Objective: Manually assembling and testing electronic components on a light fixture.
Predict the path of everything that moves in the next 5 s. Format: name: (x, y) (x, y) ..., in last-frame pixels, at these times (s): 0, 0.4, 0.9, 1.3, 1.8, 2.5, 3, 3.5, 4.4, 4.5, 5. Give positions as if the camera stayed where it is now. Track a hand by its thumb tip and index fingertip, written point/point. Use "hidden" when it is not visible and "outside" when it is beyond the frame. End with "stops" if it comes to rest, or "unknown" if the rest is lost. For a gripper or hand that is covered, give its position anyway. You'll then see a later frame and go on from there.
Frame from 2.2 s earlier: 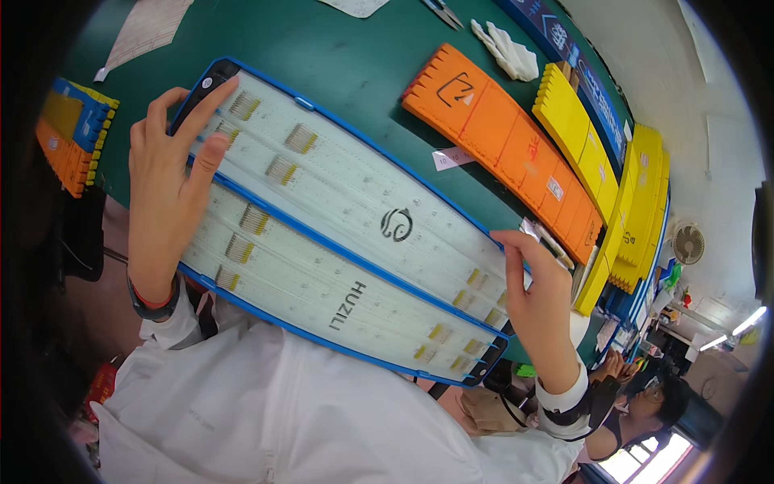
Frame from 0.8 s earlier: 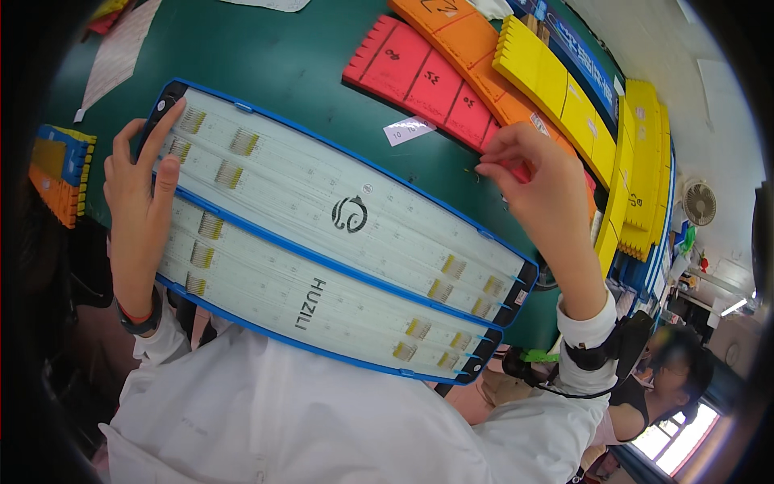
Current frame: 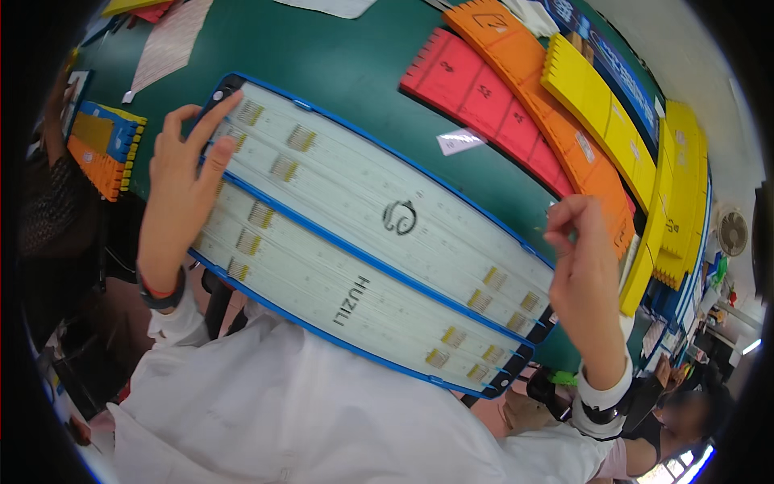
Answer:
black-handled cutting pliers: hidden (593, 298) (593, 298) (630, 300) (612, 301) (609, 293) (603, 287) (593, 288) (547, 286) (547, 288) (549, 295)
thin fishing line with hooks: (541, 227) hidden hidden hidden hidden hidden hidden hidden (492, 255) (493, 257) (495, 263)
left hand: (232, 140)/(233, 99) (482, 331)/(478, 238) unknown
right hand: (559, 243)/(558, 219) (525, 266)/(524, 232) (569, 320)/(596, 276) (622, 323)/(657, 280) (651, 305)/(647, 296) (641, 286)/(635, 278) (639, 282)/(628, 278) (628, 276)/(620, 275) (575, 278)/(593, 279) (579, 274)/(591, 280) (589, 275)/(596, 289)

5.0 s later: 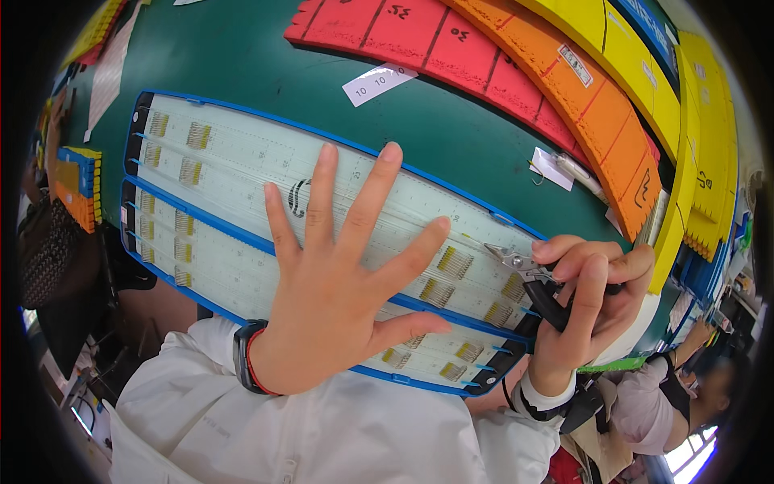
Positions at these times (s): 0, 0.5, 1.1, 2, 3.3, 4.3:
black-handled cutting pliers: (539, 280) (530, 279) (603, 256) hidden (600, 274) (600, 274)
left hand: (441, 330)/(435, 230) (442, 334)/(438, 228) (464, 300)/(462, 188) (440, 322)/(435, 221) unknown
right hand: (594, 255)/(607, 273) (585, 262)/(603, 278) (592, 227)/(600, 227) (574, 263)/(577, 256) (647, 239)/(673, 196) (671, 383)/(684, 375)

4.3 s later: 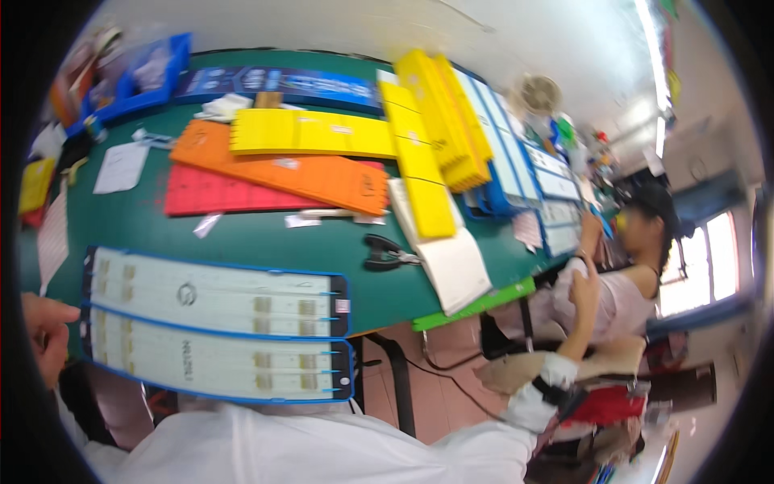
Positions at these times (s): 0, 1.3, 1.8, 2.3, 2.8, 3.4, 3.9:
left hand: (45, 329)/(50, 330) (153, 464)/(119, 430) unknown
right hand: (578, 274)/(585, 259) (388, 251)/(388, 193) (469, 279)/(470, 269) (489, 259)/(492, 255) (362, 333)/(341, 306) (361, 300)/(352, 254) (391, 263)/(397, 223)

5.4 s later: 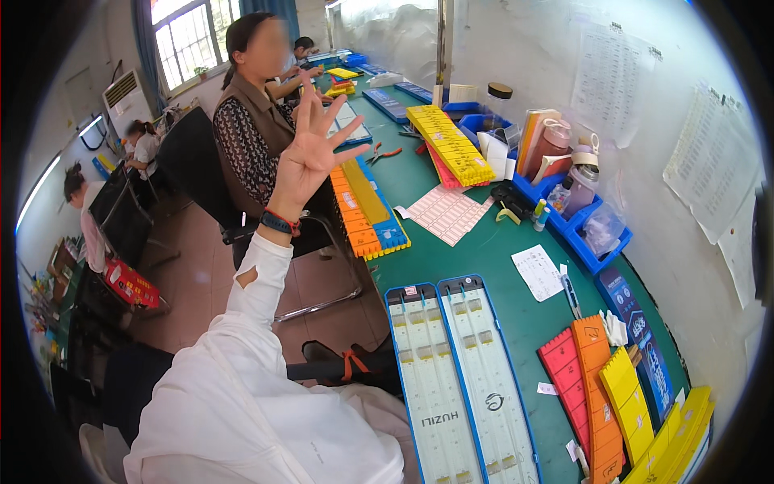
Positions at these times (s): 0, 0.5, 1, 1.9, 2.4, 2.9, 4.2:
left hand: (319, 165)/(309, 88) (354, 216)/(360, 110) (454, 453)/(550, 369) (434, 363)/(461, 212) (459, 455)/(515, 293) (502, 467)/(534, 478) (345, 196)/(479, 152)

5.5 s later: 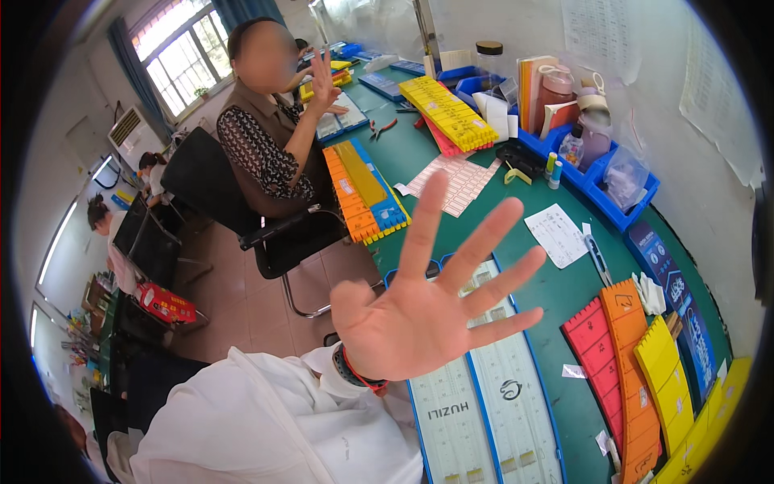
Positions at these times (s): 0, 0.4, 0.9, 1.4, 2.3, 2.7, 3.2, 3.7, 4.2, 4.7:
left hand: (352, 247)/(429, 171) (494, 447)/(564, 468) outside/(539, 476) outside/(537, 476) outside/(532, 474) outside/(536, 473) (485, 474)/(530, 428) (468, 476)/(521, 429) (486, 477)/(529, 428) (466, 464)/(499, 443)

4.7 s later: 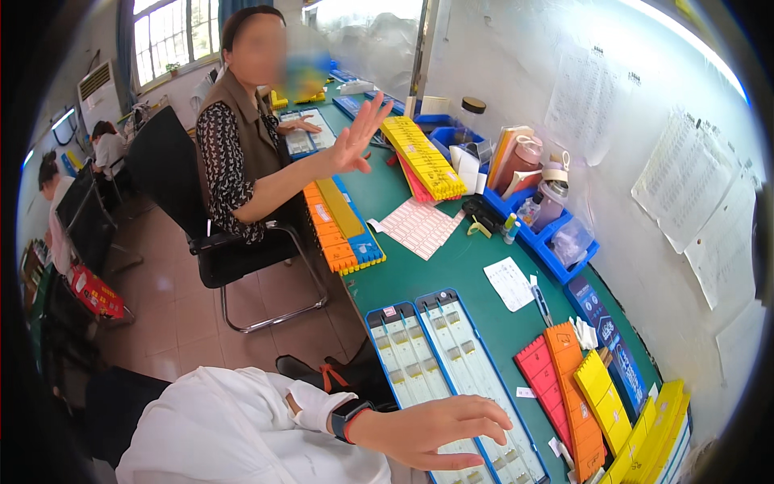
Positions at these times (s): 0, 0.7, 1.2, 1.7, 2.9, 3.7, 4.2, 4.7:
open blue HUZILI case: (450, 390) (450, 390) (450, 390) (450, 390) (450, 390) (442, 370) (439, 368) (443, 388)
thin fishing line with hooks: hidden hidden hidden hidden (497, 420) (458, 308) (457, 308) (478, 346)
left hand: (477, 462)/(501, 440) outside outside outside (470, 405)/(473, 405) (434, 326)/(438, 295) (435, 330)/(438, 295) (445, 334)/(450, 309)
right hand: outside outside outside outside (512, 433)/(516, 423) (462, 310)/(462, 313) (462, 313)/(462, 310) (487, 355)/(488, 349)

